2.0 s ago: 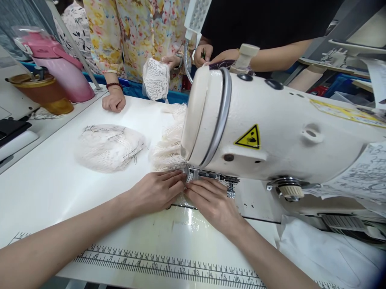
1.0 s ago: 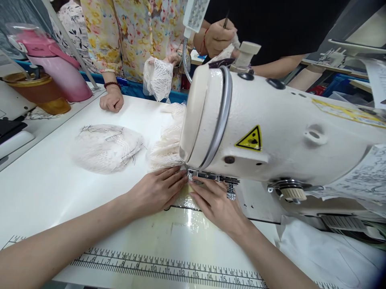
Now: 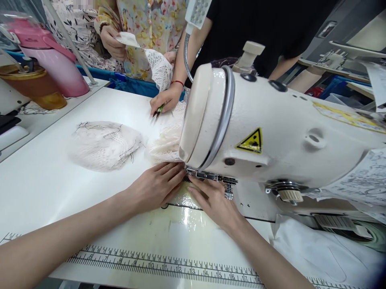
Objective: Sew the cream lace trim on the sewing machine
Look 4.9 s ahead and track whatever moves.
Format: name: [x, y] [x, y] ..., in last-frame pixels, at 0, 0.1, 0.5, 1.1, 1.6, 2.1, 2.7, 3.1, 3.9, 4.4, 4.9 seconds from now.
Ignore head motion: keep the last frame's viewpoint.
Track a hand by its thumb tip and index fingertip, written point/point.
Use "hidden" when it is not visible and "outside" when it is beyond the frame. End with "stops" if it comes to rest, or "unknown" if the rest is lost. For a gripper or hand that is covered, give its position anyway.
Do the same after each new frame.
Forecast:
cream lace piece: hidden hidden hidden hidden hidden hidden [70, 138] [32, 159] [173, 206] [173, 200] [173, 200]
left hand: [182, 186]/[186, 176] [182, 186]/[187, 177] [182, 185]/[185, 177] [181, 187]/[184, 175] [180, 187]/[186, 169] [128, 150]/[134, 146] [31, 108]/[49, 113] outside/[30, 123] [189, 212]/[190, 185] [190, 206]/[189, 179] [191, 206]/[191, 180]
right hand: [193, 186]/[188, 178] [193, 187]/[188, 179] [191, 188]/[188, 179] [193, 187]/[192, 177] [195, 189]/[193, 183] [198, 188]/[196, 185] [198, 189]/[196, 183] [200, 185]/[196, 182] [202, 189]/[187, 179] [203, 187]/[194, 173] [205, 187]/[196, 173]

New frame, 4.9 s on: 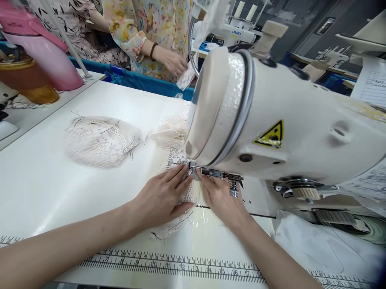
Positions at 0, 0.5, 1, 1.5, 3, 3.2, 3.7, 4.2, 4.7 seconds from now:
cream lace piece: [174, 197] [175, 195] [172, 193] [177, 178] [175, 174] [175, 172] [171, 167] stops
left hand: [193, 203]/[193, 177] [194, 203]/[193, 175] [156, 233]/[166, 229] [191, 200]/[181, 201] [180, 199]/[192, 190] [180, 197]/[192, 189] [173, 191]/[185, 185] [171, 187]/[181, 183] [176, 192]/[187, 176]
right hand: [207, 184]/[197, 170] [208, 183]/[198, 170] [209, 193]/[194, 194] [197, 199]/[194, 196] [199, 192]/[192, 193] [199, 191]/[191, 190] [192, 193]/[184, 194] [195, 189]/[185, 189] [196, 187]/[187, 186]

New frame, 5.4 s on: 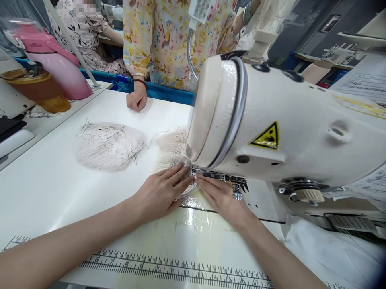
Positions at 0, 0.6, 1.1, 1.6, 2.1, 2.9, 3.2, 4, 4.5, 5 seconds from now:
cream lace piece: [174, 167] [174, 167] [174, 167] [175, 163] [174, 165] [173, 162] [174, 160] [175, 162] [174, 157] [173, 155]
left hand: [182, 192]/[193, 178] [174, 191]/[192, 182] [183, 193]/[190, 180] [179, 194]/[191, 181] [174, 193]/[190, 179] [181, 193]/[189, 179] [182, 193]/[191, 179] [183, 193]/[192, 181] [178, 186]/[188, 176] [179, 192]/[193, 182]
right hand: [203, 187]/[196, 181] [202, 188]/[190, 182] [193, 192]/[185, 190] [191, 194]/[185, 195] [191, 195]/[183, 197] [200, 190]/[192, 191] [204, 188]/[194, 187] [205, 186]/[194, 184] [200, 190]/[189, 187] [203, 194]/[189, 191]

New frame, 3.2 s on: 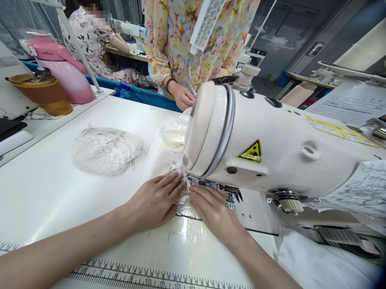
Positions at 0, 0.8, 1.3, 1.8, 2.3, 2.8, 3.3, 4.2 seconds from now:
left hand: [177, 201]/[186, 187] [177, 201]/[187, 189] [173, 193]/[183, 184] [174, 200]/[187, 190] [177, 202]/[188, 187] [180, 201]/[188, 188] [180, 198]/[188, 185] [179, 198]/[185, 183]
right hand: [199, 196]/[189, 195] [200, 195]/[189, 192] [194, 198]/[184, 194] [197, 202]/[183, 199] [199, 200]/[186, 197] [208, 199]/[193, 191] [207, 196]/[193, 188] [201, 197]/[189, 184]

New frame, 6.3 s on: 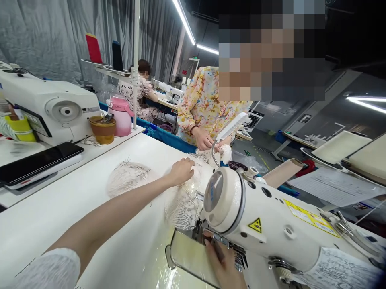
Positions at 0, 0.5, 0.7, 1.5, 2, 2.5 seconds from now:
left hand: [195, 171]/[194, 165] [196, 186]/[195, 184] [199, 166]/[198, 164] [190, 186]/[191, 189] [181, 150]/[188, 151] [174, 93]/[202, 89]

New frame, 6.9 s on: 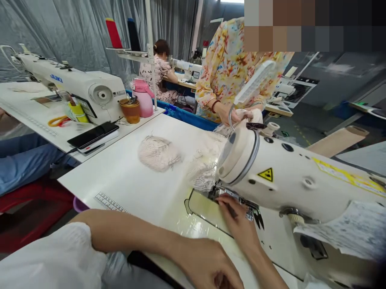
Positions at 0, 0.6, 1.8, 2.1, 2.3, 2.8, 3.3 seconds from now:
cream lace piece: hidden [163, 156] [196, 225] [197, 220] [196, 217] stops
left hand: outside [167, 158]/[167, 159] [213, 215]/[217, 205] [212, 209]/[218, 198] [212, 206]/[217, 197] stops
right hand: [221, 203]/[217, 199] [224, 204]/[219, 201] [225, 210]/[213, 208] [227, 209]/[214, 200] [224, 209]/[215, 195] [227, 210]/[214, 197] [226, 210]/[213, 199]

